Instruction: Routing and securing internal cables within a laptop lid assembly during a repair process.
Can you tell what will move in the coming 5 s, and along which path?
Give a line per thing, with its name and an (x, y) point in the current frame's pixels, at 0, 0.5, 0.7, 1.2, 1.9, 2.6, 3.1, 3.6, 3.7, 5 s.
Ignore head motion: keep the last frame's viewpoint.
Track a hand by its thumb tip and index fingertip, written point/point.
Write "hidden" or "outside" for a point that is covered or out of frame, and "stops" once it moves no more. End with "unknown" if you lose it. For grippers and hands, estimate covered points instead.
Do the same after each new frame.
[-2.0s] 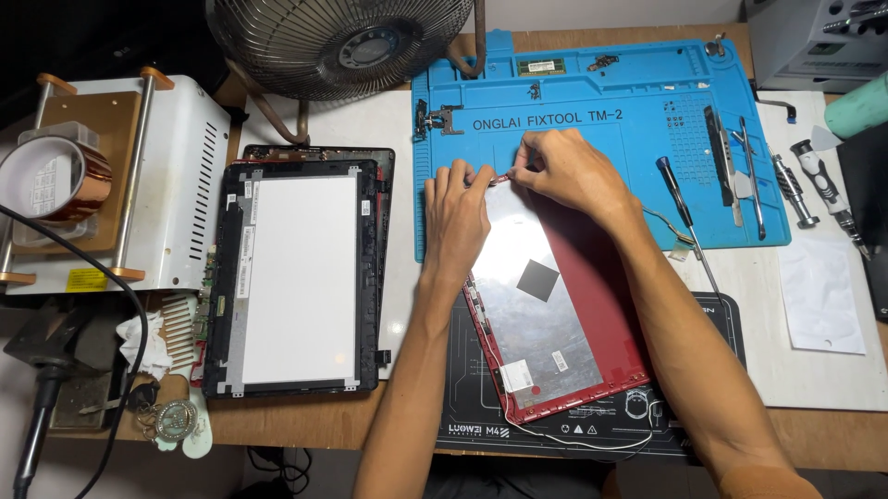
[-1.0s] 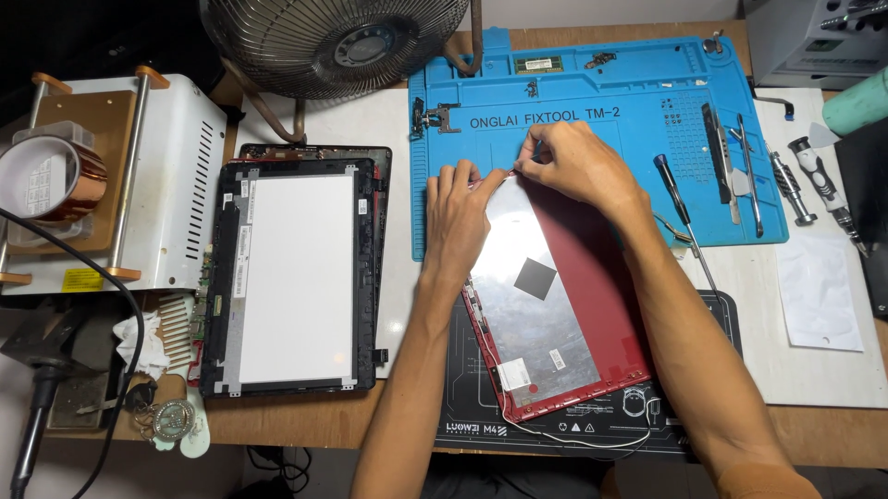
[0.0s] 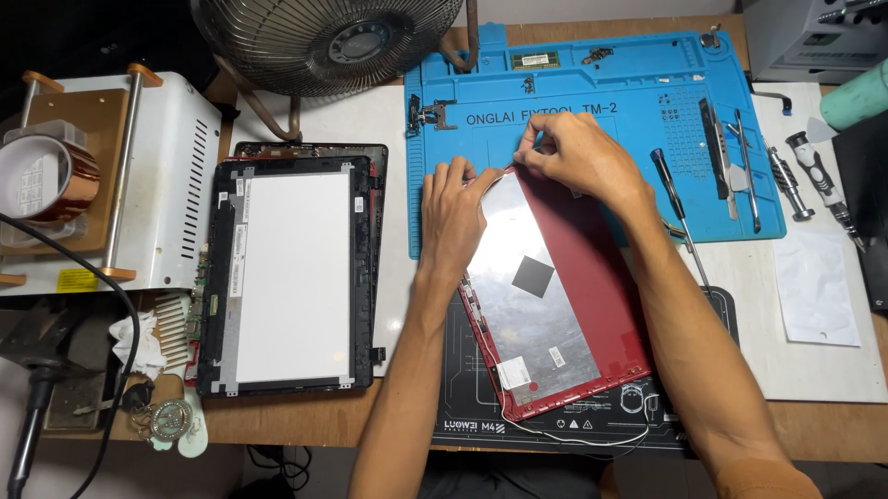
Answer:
thin black and white cable: (516, 161) (515, 161) (514, 159) (519, 165) (518, 163) (525, 162) (536, 160) stops
left hand: (472, 191)/(498, 180) (471, 192)/(498, 179) (472, 192)/(499, 178) (474, 193)/(502, 179) (475, 190)/(504, 180) (477, 196)/(507, 179) (478, 195)/(509, 177) (489, 191)/(519, 169) (491, 191)/(520, 169) (497, 198)/(515, 179)
right hand: (526, 167)/(530, 168) (524, 169)/(527, 170) (522, 160)/(526, 162) (523, 170)/(539, 172) (519, 166)/(536, 166) (532, 169)/(538, 171) (541, 169)/(549, 168) (535, 168)/(547, 168) (534, 167)/(547, 169) (544, 159)/(548, 162)

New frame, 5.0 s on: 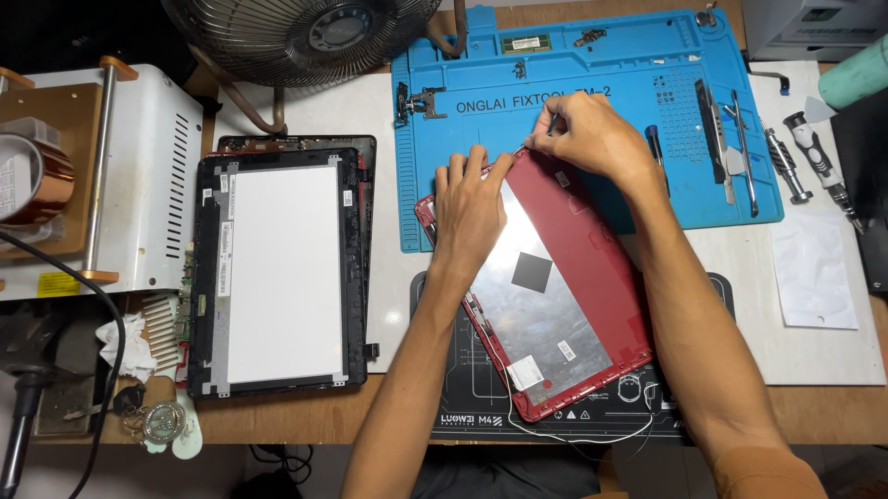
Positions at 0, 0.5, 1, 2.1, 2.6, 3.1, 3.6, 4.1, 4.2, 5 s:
red laptop lid with silver foil: (538, 276) (538, 275) (541, 278) (535, 274) (569, 257) (571, 268) stops
thin black and white cable: (527, 144) (531, 147) (530, 150) (619, 137) (590, 133) (492, 166) (481, 168) (474, 169) (474, 171) (473, 179)
left hand: (489, 188)/(507, 168) (491, 184)/(512, 161) (522, 156)/(512, 146) (477, 148)/(486, 161) (470, 164)/(478, 179) (473, 186)/(493, 174) (467, 191)/(484, 174) (469, 189)/(488, 179) (468, 191)/(487, 181) (466, 192)/(474, 189)
right hand: (536, 147)/(540, 150) (530, 152)/(544, 151) (532, 153)/(546, 152) (633, 155)/(647, 177) (603, 131)/(617, 121) (500, 178)/(493, 157) (488, 181)/(497, 171) (487, 170)/(494, 164) (489, 166)/(492, 164) (485, 188)/(467, 165)

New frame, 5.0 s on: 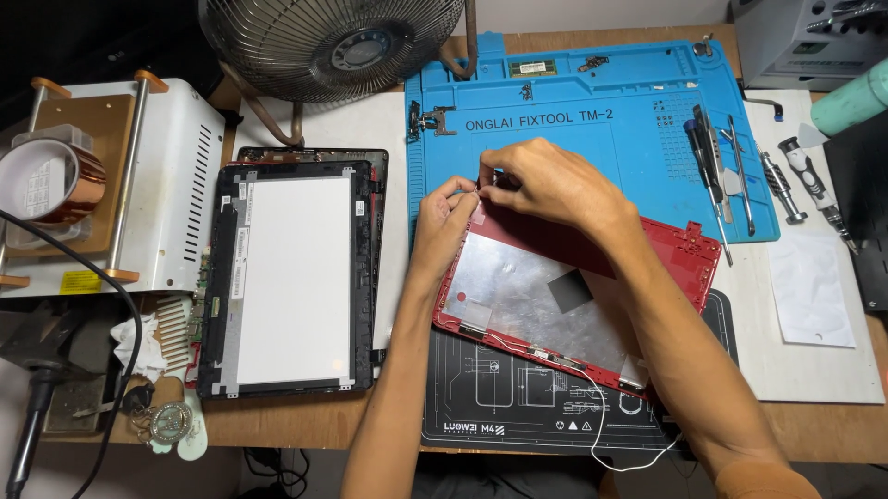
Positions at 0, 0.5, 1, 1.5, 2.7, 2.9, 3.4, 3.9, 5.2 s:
right hand: (493, 200)/(476, 179) (489, 197)/(477, 177) (492, 191)/(480, 174) (489, 191)/(479, 175) (496, 188)/(489, 177) (489, 190)/(486, 179) (491, 177)/(497, 172) (500, 197)/(497, 190) (503, 205)/(487, 198)

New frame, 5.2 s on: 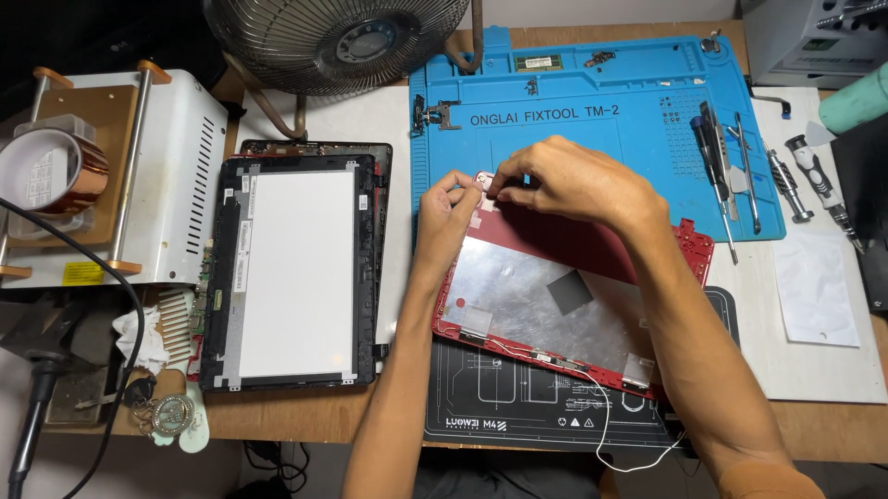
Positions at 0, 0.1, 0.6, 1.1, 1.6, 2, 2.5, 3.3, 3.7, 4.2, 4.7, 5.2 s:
thin black and white cable: (494, 195) (494, 196) (493, 200) (494, 202) (496, 203) (497, 201) (500, 196) (507, 195) (509, 188) (507, 196) (507, 198) (509, 183)
left hand: (477, 193)/(481, 199) (475, 193)/(479, 198) (479, 196)/(481, 201) (480, 193)/(482, 201) (479, 194)/(483, 200) (481, 194)/(491, 193) (482, 194)/(492, 190) (486, 195)/(492, 189) (488, 201)/(491, 190) (495, 200)/(492, 189) (497, 202)/(491, 192) (494, 203)/(498, 184)
right hand: (507, 201)/(491, 194) (510, 203)/(492, 194) (507, 210)/(494, 200) (508, 211)/(496, 198) (509, 211)/(495, 203) (512, 208)/(499, 202) (516, 203)/(506, 201) (520, 203)/(511, 203) (522, 191)/(517, 192) (518, 210)/(518, 206) (514, 211)/(518, 203) (517, 184)/(515, 181)

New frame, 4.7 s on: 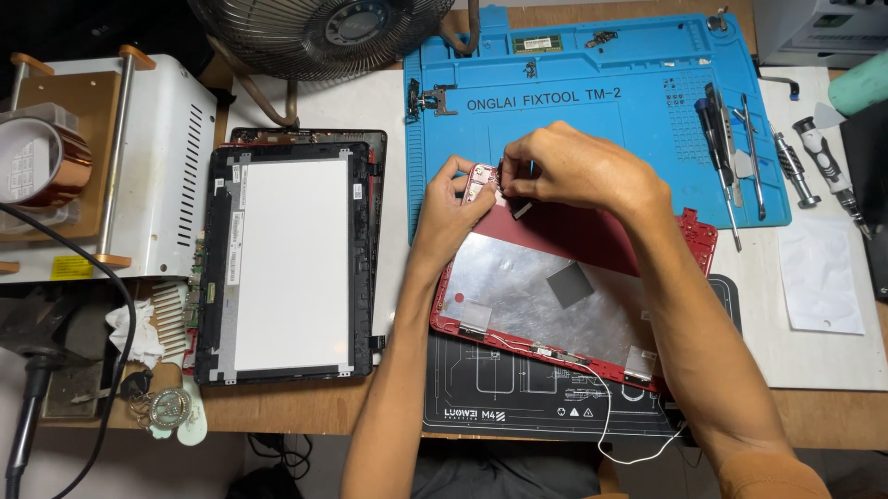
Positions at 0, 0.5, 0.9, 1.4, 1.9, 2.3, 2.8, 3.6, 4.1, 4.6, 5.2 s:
right hand: (511, 199)/(515, 191) (514, 171)/(512, 168) (507, 178)/(502, 172) (499, 169)/(498, 165) (505, 175)/(501, 168) (505, 177)/(503, 171) (502, 177)/(501, 169) (519, 171)/(520, 162) (513, 193)/(516, 185) (519, 199)/(509, 196) (523, 197)/(512, 195)

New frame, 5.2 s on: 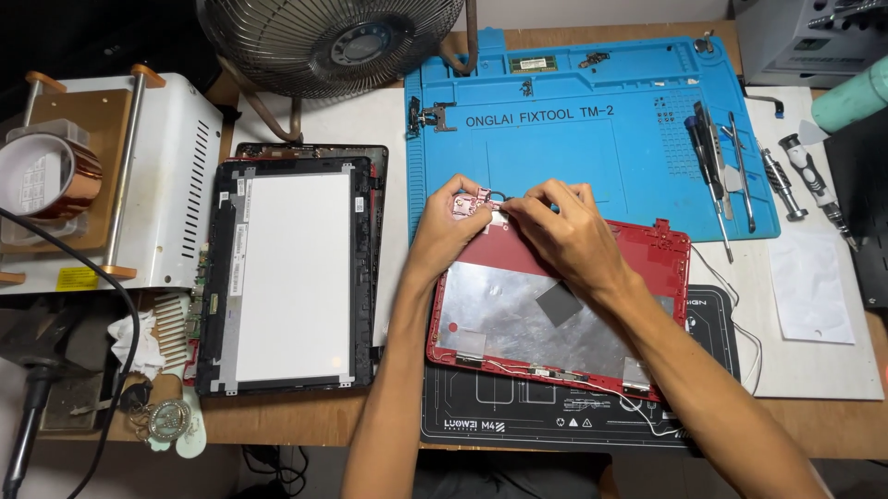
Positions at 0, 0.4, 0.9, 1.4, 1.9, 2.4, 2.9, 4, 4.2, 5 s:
thin black and white cable: (504, 204) (504, 205) (509, 203) (523, 207) (527, 212) (543, 211) (552, 214) (544, 216) (543, 216) (565, 217)
left hand: (486, 213)/(487, 201) (491, 210)/(483, 201) (496, 208)/(484, 199) (499, 212)/(479, 199) (495, 216)/(501, 206) (513, 245)/(520, 218) (513, 244)/(521, 217) (513, 247)/(530, 215) (512, 247)/(534, 215) (517, 244)/(544, 223)
right hand: (522, 208)/(511, 206) (523, 213)/(513, 212) (526, 213)/(520, 212) (540, 218)/(534, 213) (546, 226)/(539, 223) (555, 216)/(551, 215) (560, 217)/(560, 212) (552, 227)/(551, 221) (552, 229)/(554, 225) (572, 224)/(578, 221)

